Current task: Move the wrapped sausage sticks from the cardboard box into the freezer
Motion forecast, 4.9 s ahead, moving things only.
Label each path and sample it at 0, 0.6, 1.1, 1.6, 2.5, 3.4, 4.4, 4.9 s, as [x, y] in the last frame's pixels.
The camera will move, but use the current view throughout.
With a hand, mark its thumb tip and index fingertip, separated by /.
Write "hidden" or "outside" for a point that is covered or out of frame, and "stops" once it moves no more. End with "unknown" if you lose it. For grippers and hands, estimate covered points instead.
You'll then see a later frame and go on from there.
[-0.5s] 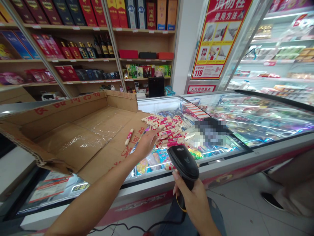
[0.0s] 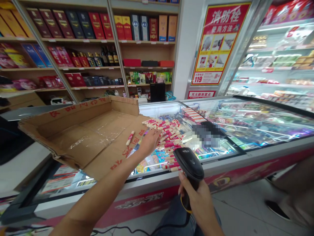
black barcode scanner: [189, 167] [187, 167] [187, 167] [183, 169] [178, 166] [176, 164] [178, 166] [187, 173]
wrapped sausage stick with pink label: [130, 138] [130, 138] [130, 135] [139, 135] [159, 134] [161, 138] [157, 132] [160, 127]
left hand: [159, 137]/[162, 133] [159, 140]/[163, 133] [137, 135]/[130, 137] unknown
right hand: [179, 172]/[179, 176] [176, 172]/[176, 175] [175, 175]/[176, 184] [171, 176]/[173, 188] [167, 173]/[168, 180] [165, 171]/[167, 181] [168, 172]/[169, 180] [176, 179]/[177, 189]

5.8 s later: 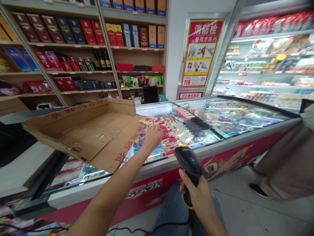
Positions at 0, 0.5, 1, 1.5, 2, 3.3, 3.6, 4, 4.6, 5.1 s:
black barcode scanner: [189, 164] [191, 157] [193, 150] [192, 153] [188, 152] [182, 146] [181, 145] [181, 140] [172, 152] [172, 149]
wrapped sausage stick with pink label: hidden hidden hidden hidden hidden hidden [157, 126] [147, 120] [160, 132] [161, 134]
left hand: [162, 133]/[160, 133] [159, 129]/[156, 124] [147, 122]/[145, 120] [147, 125]/[147, 123] [146, 124]/[147, 120] [157, 125]/[157, 126] [157, 125]/[157, 128] [151, 121]/[155, 120] [153, 132]/[155, 130] [155, 133]/[158, 132]
right hand: [180, 169]/[182, 179] [183, 162]/[182, 166] [184, 156]/[183, 163] [183, 159]/[181, 164] [179, 156]/[179, 161] [175, 150]/[175, 155] [174, 148]/[174, 155] [173, 144]/[174, 147] [164, 157]/[165, 165] [163, 155]/[165, 164]

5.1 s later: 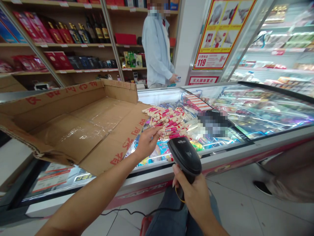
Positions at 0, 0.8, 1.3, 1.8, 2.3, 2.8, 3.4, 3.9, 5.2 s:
black barcode scanner: [185, 157] [184, 157] [186, 158] [186, 159] [185, 160] [194, 160] [192, 159] [195, 152] [189, 147]
wrapped sausage stick with pink label: [168, 130] [168, 129] [103, 106] [77, 124] [133, 110] stops
left hand: [162, 132]/[165, 129] [161, 131]/[164, 127] [104, 109]/[109, 110] [81, 129]/[85, 131] [116, 120]/[118, 116] [162, 128]/[160, 134] [144, 118]/[147, 121] unknown
right hand: [173, 166]/[174, 175] [173, 165]/[173, 174] [174, 166]/[173, 171] [174, 168]/[175, 178] [174, 169]/[175, 173] [183, 168]/[180, 166] [179, 166]/[179, 169] [184, 159]/[187, 179] [180, 153]/[179, 159]

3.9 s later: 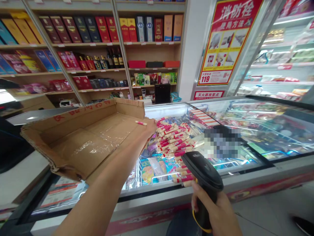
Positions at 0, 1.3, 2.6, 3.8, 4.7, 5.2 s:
black barcode scanner: [203, 173] [197, 167] [175, 189] [172, 186] hidden hidden
wrapped sausage stick with pink label: hidden [155, 125] [159, 161] [134, 145] [112, 137] [114, 135]
right hand: [191, 181]/[195, 206] [187, 174]/[186, 180] [163, 200]/[166, 217] [159, 199]/[165, 222] unknown

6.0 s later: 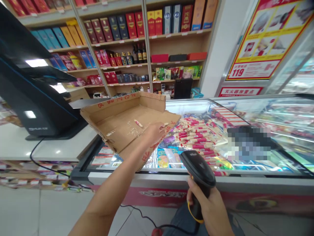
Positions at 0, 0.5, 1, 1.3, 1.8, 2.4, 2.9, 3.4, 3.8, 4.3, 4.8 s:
black barcode scanner: [198, 170] [222, 184] [226, 183] [221, 178] [192, 171] [189, 168] [189, 167] [182, 164] [166, 156] hidden hidden
wrapped sausage stick with pink label: hidden hidden [192, 133] [182, 131] [169, 139] [169, 142] [170, 142] [155, 127] [131, 124] stops
left hand: [164, 130]/[164, 130] [193, 143]/[192, 137] [188, 136]/[188, 138] [179, 133]/[181, 132] [173, 139]/[174, 136] [174, 143]/[175, 140] [174, 144]/[175, 140] [150, 128]/[152, 128] [132, 125]/[133, 127] [132, 129]/[130, 131] [137, 131]/[135, 128]
right hand: [186, 178]/[186, 185] [209, 191]/[208, 198] [214, 189]/[213, 200] [209, 186]/[206, 191] [181, 178]/[182, 185] [177, 173]/[178, 184] [177, 174]/[178, 182] [171, 171]/[172, 186] [156, 164]/[159, 175] unknown

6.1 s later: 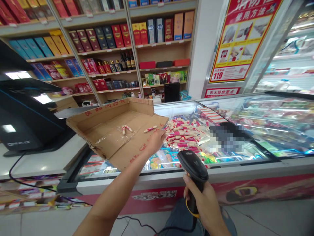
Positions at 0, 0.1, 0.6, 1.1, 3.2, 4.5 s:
black barcode scanner: [193, 168] [191, 167] [180, 159] [178, 159] [185, 161] [200, 173]
wrapped sausage stick with pink label: [165, 130] [163, 130] [160, 137] [162, 139] [141, 121] [141, 122]
left hand: [165, 135]/[167, 139] [163, 136]/[165, 139] [160, 139]/[163, 137] [161, 141]/[163, 137] [144, 118]/[147, 122] [175, 139]/[176, 139]
right hand: [184, 174]/[183, 179] [181, 173]/[181, 177] [171, 166]/[173, 173] [168, 166]/[171, 173] [175, 167]/[176, 179] [190, 178]/[190, 183]

